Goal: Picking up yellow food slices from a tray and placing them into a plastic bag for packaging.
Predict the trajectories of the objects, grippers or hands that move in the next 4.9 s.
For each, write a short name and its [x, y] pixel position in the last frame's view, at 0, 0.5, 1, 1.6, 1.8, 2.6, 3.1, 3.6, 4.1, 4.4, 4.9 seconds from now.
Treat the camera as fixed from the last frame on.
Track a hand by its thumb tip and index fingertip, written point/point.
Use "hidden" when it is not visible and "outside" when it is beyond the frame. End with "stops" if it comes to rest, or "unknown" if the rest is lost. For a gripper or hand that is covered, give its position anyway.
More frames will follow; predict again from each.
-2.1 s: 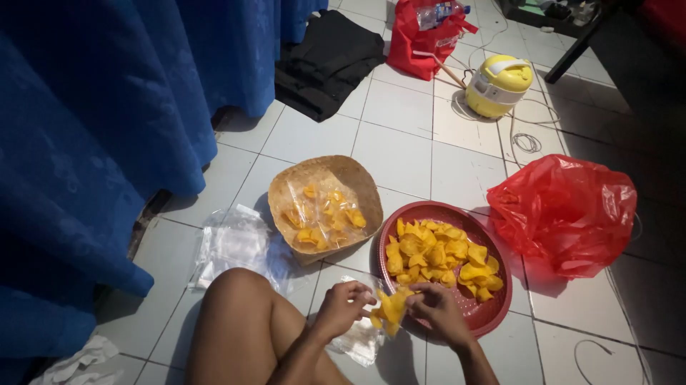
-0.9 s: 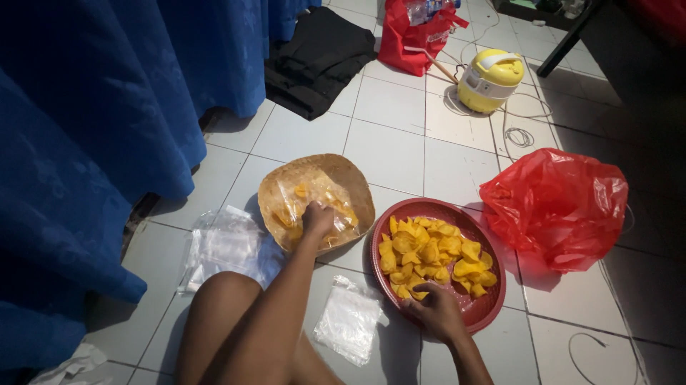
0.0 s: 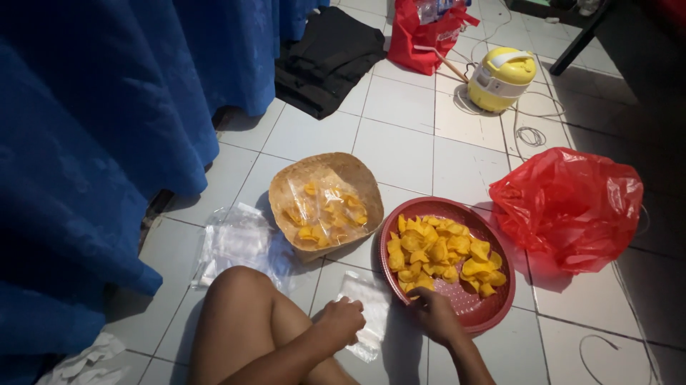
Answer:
empty clear plastic bag: hidden [362, 313] [363, 297] [353, 271] [372, 289] [399, 287] [390, 294] [382, 313] [385, 308] stops
left hand: [349, 340]/[350, 331] [367, 314]/[355, 316] [342, 274]/[349, 279] [334, 256]/[340, 259] [365, 284]/[365, 284] [327, 277]/[340, 271] [373, 325]/[363, 316] [388, 314]/[382, 300] [384, 309]/[381, 308] [383, 312]/[378, 307] [387, 311]/[383, 311]
right hand: [412, 308]/[406, 299] [390, 331]/[386, 330] [383, 356]/[372, 330] [385, 354]/[383, 347] [382, 320]/[380, 311] [414, 289]/[413, 289] [394, 306]/[401, 303] [390, 326]/[400, 315] [392, 297]/[394, 308] [396, 290]/[393, 307] [396, 289]/[394, 305]

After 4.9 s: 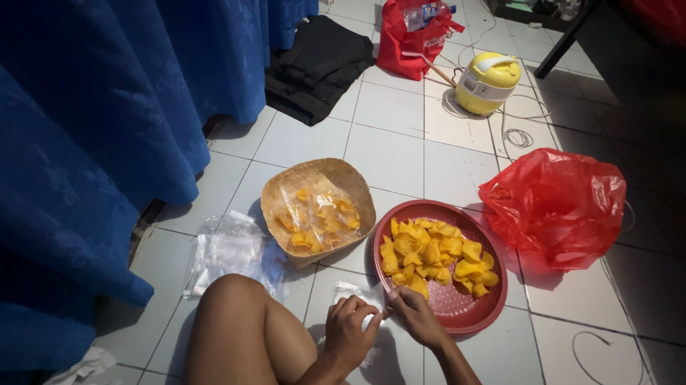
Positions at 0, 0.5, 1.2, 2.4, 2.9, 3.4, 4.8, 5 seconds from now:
empty clear plastic bag: [379, 309] [373, 315] [375, 311] [373, 318] [382, 304] stops
left hand: [381, 315]/[377, 315] [374, 308]/[379, 304] [376, 307]/[370, 306] [370, 301]/[371, 304] [366, 295]/[367, 294] [358, 290]/[357, 299] [357, 293]/[360, 291] [354, 293]/[359, 290]
right hand: [389, 292]/[387, 308] [378, 309]/[376, 312] [378, 310]/[385, 280] [383, 301]/[384, 306] [398, 296]/[403, 299] [401, 291]/[395, 291] [405, 286]/[404, 294] [405, 287]/[403, 293]

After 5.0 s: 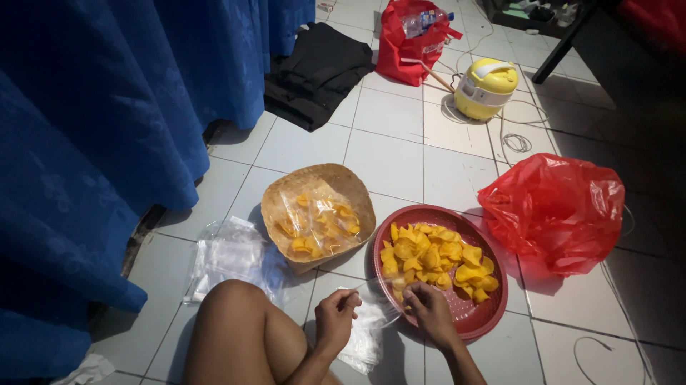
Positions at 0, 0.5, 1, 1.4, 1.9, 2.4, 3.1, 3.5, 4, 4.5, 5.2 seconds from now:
empty clear plastic bag: [381, 304] [380, 305] [370, 314] [370, 328] [370, 333] [373, 331] [386, 335] [371, 331] [370, 328] [382, 313] [380, 324]
left hand: [355, 297]/[359, 295] [356, 295]/[359, 292] [351, 295]/[356, 299] [386, 323]/[386, 308] [365, 300]/[368, 301] [362, 298]/[361, 304] [370, 300]/[375, 307] [367, 303]/[366, 306] [364, 303]/[363, 309] [370, 314]/[371, 302] [371, 313]/[380, 303]
right hand: [405, 292]/[403, 298] [407, 291]/[404, 299] [387, 309]/[384, 286] [377, 309]/[378, 292] [387, 308]/[385, 305] [393, 304]/[388, 306] [394, 307]/[387, 308] [388, 310]/[385, 311] [387, 312]/[384, 313] [398, 300]/[395, 302] [386, 308]/[384, 313]

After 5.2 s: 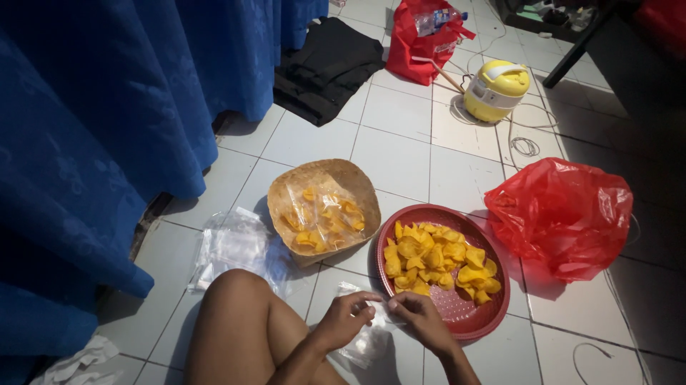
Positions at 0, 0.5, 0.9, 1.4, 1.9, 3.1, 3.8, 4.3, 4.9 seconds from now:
empty clear plastic bag: [383, 320] [383, 314] [374, 311] [384, 299] [386, 312] [383, 308] [378, 306] [377, 329] [375, 323]
left hand: [374, 308]/[384, 299] [374, 302]/[374, 310] [367, 292]/[361, 314] [371, 300]/[365, 287] [364, 299]/[363, 296] [371, 300]/[370, 302] [340, 277]/[375, 289] [381, 310]/[393, 304] [375, 300]/[369, 303]
right hand: [389, 305]/[387, 309] [395, 295]/[394, 306] [398, 293]/[389, 295] [405, 292]/[411, 279] [405, 302]/[410, 306] [399, 292]/[396, 295] [399, 296]/[395, 302] [390, 305]/[389, 304] [385, 308]/[387, 312]

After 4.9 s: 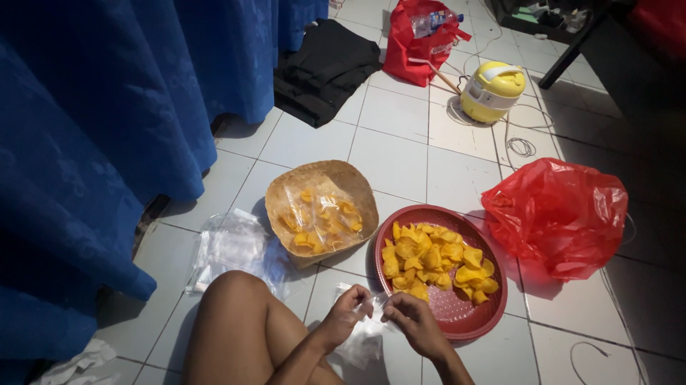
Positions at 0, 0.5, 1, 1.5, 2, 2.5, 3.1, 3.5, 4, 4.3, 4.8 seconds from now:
empty clear plastic bag: [373, 324] [374, 318] [377, 293] [378, 300] [372, 301] [374, 297] [375, 300] [374, 306] [375, 301] [374, 306] [374, 319]
left hand: [373, 300]/[367, 304] [373, 302]/[373, 310] [328, 271]/[361, 281] [362, 291]/[359, 305] [360, 289]/[362, 297] [377, 302]/[373, 303] [367, 292]/[378, 298] [371, 299]/[382, 300] [376, 303]/[371, 311] [368, 295]/[368, 312] [385, 302]/[373, 309]
right hand: [384, 309]/[385, 312] [384, 305]/[384, 312] [396, 299]/[394, 293] [397, 289]/[398, 304] [385, 302]/[382, 297] [376, 308]/[373, 302] [373, 307]/[376, 294] [382, 303]/[380, 302] [381, 304]/[381, 306] [382, 300]/[384, 315] [376, 305]/[373, 314]

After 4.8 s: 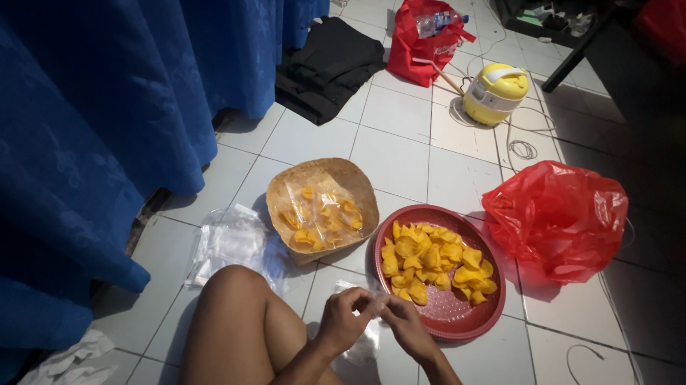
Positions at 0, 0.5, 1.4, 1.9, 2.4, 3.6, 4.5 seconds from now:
empty clear plastic bag: [373, 317] [375, 315] [249, 245] [240, 244] stops
empty clear plastic bag: hidden hidden [346, 320] [346, 320] [349, 315] [379, 295] [385, 279]
left hand: [384, 301]/[372, 307] [378, 304]/[374, 308] [263, 238]/[260, 241] [234, 248]/[241, 247] [318, 272]/[309, 275] [345, 344]/[362, 312] [364, 276]/[367, 275]
right hand: [375, 303]/[372, 312] [386, 297]/[380, 303] [359, 346]/[355, 305] [356, 333]/[361, 328] [358, 334]/[359, 321] [411, 282]/[406, 285] [416, 281]/[408, 284]

